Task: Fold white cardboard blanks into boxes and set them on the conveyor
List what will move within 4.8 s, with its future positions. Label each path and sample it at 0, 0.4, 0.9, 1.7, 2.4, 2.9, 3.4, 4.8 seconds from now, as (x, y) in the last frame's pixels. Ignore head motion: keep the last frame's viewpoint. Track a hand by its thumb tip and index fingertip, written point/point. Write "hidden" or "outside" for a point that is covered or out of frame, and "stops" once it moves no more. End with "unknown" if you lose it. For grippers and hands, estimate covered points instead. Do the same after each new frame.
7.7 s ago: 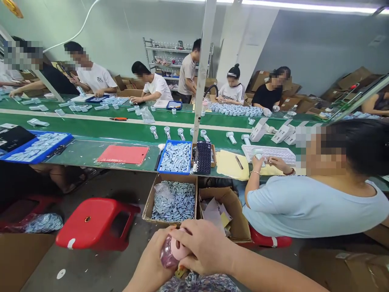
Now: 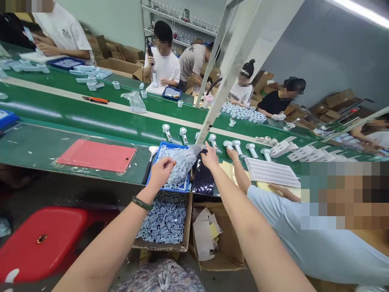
clear plastic parts bag: (181, 163) (180, 160) (182, 166) (182, 161) (183, 154) (189, 152) (193, 147) (127, 144)
left hand: (176, 160)/(173, 165) (176, 162)/(175, 164) (200, 148)/(197, 149) (170, 160)/(167, 156) (166, 155)/(164, 149) (168, 157)/(167, 154) (167, 155)/(167, 151) (157, 137)/(157, 139)
right hand: (202, 154)/(203, 143) (203, 142)/(204, 144) (197, 152)/(196, 149) (197, 144)/(197, 144) (194, 133)/(193, 133) (205, 131)/(204, 129) (204, 128)/(204, 125) (179, 172)/(187, 166)

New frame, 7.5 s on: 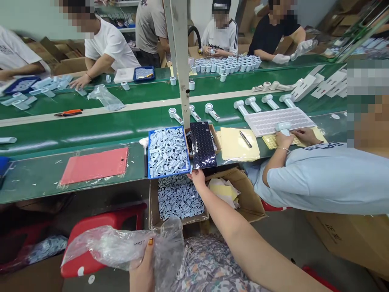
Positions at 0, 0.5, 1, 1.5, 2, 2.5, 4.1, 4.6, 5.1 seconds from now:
clear plastic parts bag: (131, 248) (130, 249) (130, 258) (137, 261) (144, 231) (215, 223) hidden hidden hidden
small light blue plastic part: (190, 176) (193, 184) (194, 216) (179, 181) hidden hidden hidden hidden hidden
left hand: (149, 240)/(151, 240) (154, 243)/(154, 241) (157, 248)/(156, 243) (157, 251)/(155, 245) (166, 224)/(164, 220) (218, 227)/(207, 209) (173, 286)/(170, 276) unknown
right hand: (190, 167)/(190, 168) (190, 188)/(191, 184) (198, 226)/(191, 210) (176, 184)/(177, 180) (178, 242)/(171, 205) (218, 226)/(211, 211) unknown

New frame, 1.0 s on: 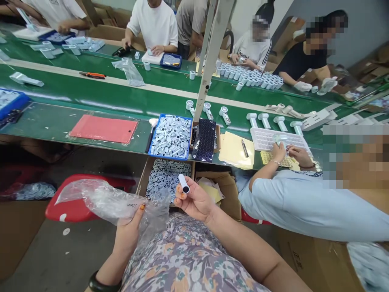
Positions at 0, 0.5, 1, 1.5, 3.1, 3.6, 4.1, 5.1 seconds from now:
clear plastic parts bag: (119, 206) (125, 209) (136, 189) (196, 206) hidden hidden hidden hidden
small light blue plastic part: (184, 183) (177, 158) hidden hidden hidden hidden hidden hidden
glossy white sheet: hidden hidden hidden hidden hidden hidden (156, 201) outside
left hand: (143, 205)/(142, 204) (143, 206)/(141, 204) (156, 190)/(154, 188) (198, 207)/(192, 193) (145, 244)/(143, 238) unknown
right hand: (185, 189)/(181, 181) (174, 160)/(176, 158) (161, 208)/(163, 179) (197, 210)/(195, 196) unknown

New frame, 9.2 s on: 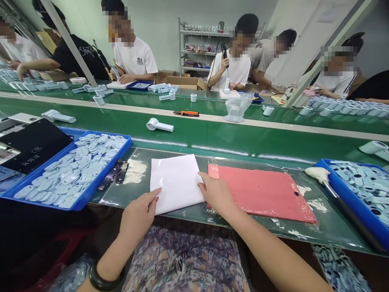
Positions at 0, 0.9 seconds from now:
left hand: (154, 200)/(159, 191) (181, 203)/(183, 182)
right hand: (201, 185)/(197, 175) (172, 218)/(159, 197)

